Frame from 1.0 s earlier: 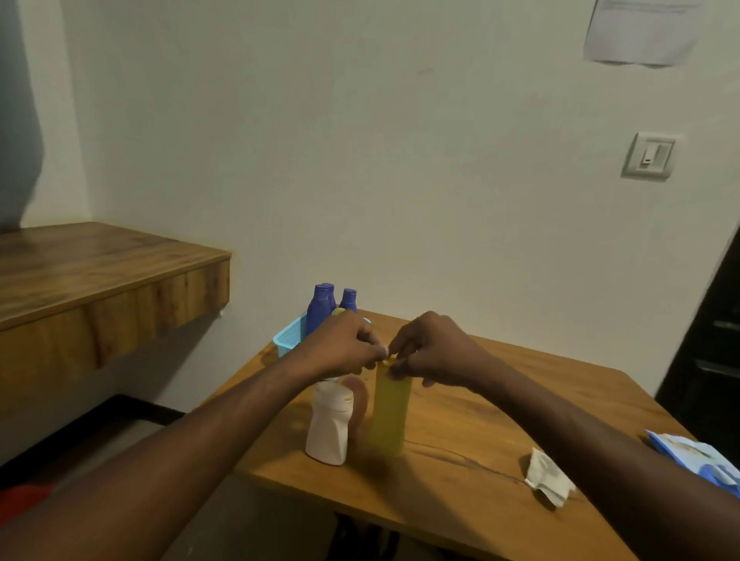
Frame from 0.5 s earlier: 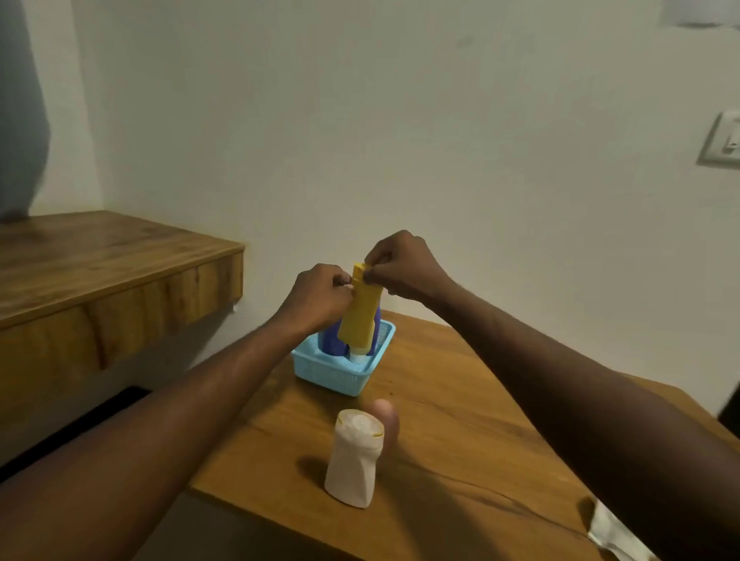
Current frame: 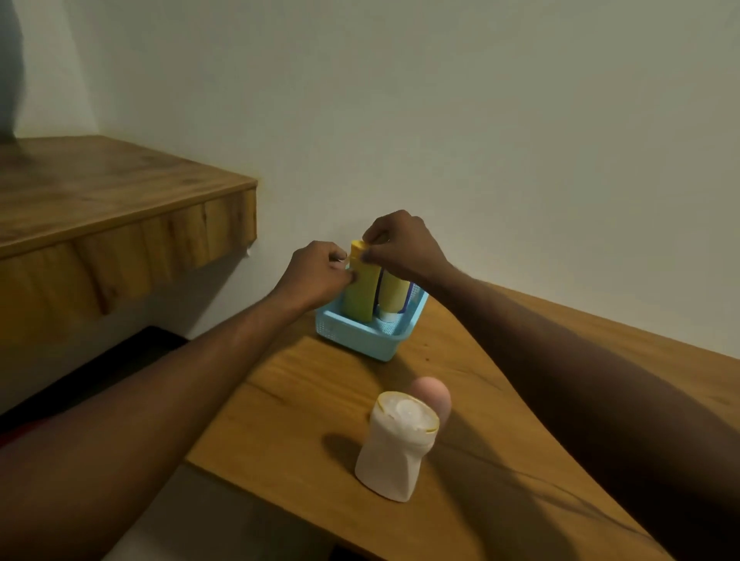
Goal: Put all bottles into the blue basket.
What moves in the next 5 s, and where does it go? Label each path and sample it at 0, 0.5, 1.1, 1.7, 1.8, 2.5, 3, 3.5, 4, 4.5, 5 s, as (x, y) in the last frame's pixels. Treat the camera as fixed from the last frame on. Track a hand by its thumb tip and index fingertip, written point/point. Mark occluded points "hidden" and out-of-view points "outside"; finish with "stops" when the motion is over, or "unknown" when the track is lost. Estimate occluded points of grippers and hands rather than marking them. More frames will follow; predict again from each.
yellow bottle: (361, 283) (364, 283) (385, 300) stops
pink bottle: (434, 401) (434, 401) (434, 401) (426, 408) (427, 407) (396, 284) (390, 302) stops
white bottle: (395, 446) (395, 446) (395, 446) (395, 446) (395, 446) (395, 446) (395, 446) (395, 446) (396, 442) (393, 446) (375, 279)
left hand: (355, 273)/(348, 262) (364, 277)/(354, 260) (392, 284)/(396, 284) (425, 356)/(424, 348) (426, 353)/(424, 347) (382, 272)/(381, 269) (385, 290)/(382, 284) (389, 292)/(388, 292) (389, 352)/(381, 362) (380, 364)/(376, 376) (355, 239)/(360, 242)
right hand: (365, 253)/(365, 246) (362, 253)/(369, 242) (403, 274)/(401, 276) (433, 389)/(423, 371) (436, 386)/(425, 371) (405, 262)/(403, 260) (397, 289)/(398, 277) (427, 306)/(413, 308) (406, 382)/(396, 373) (389, 425)/(391, 370) (378, 243)/(390, 223)

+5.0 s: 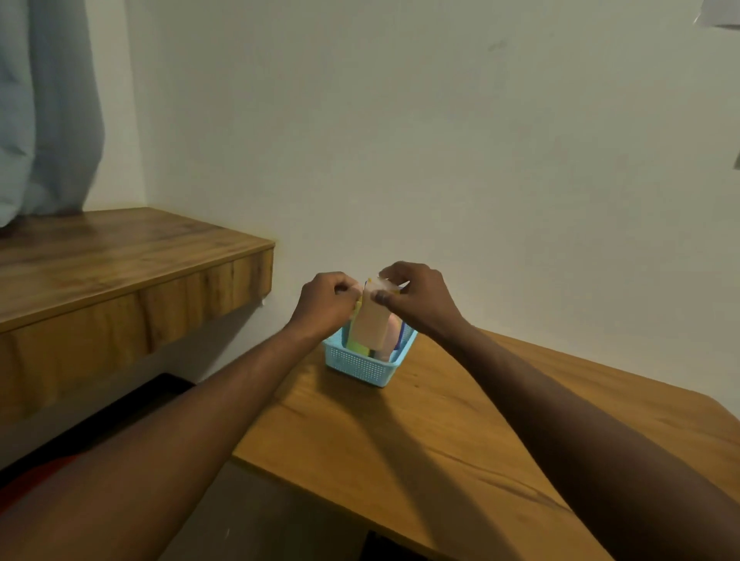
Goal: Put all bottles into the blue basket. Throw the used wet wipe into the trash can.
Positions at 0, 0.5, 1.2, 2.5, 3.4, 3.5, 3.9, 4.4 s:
white bottle: (371, 316) (352, 330) (355, 330) (367, 338) (367, 338) (367, 338) hidden hidden
used white wet wipe: (650, 528) (650, 528) (650, 528) (650, 528) outside outside outside outside
left hand: (357, 287)/(361, 289) (341, 317)/(340, 306) (346, 316)/(341, 298) (637, 509)/(619, 454) outside outside outside outside
right hand: (373, 290)/(382, 276) (347, 320)/(356, 304) (364, 315)/(368, 304) (669, 519)/(637, 464) outside outside outside outside

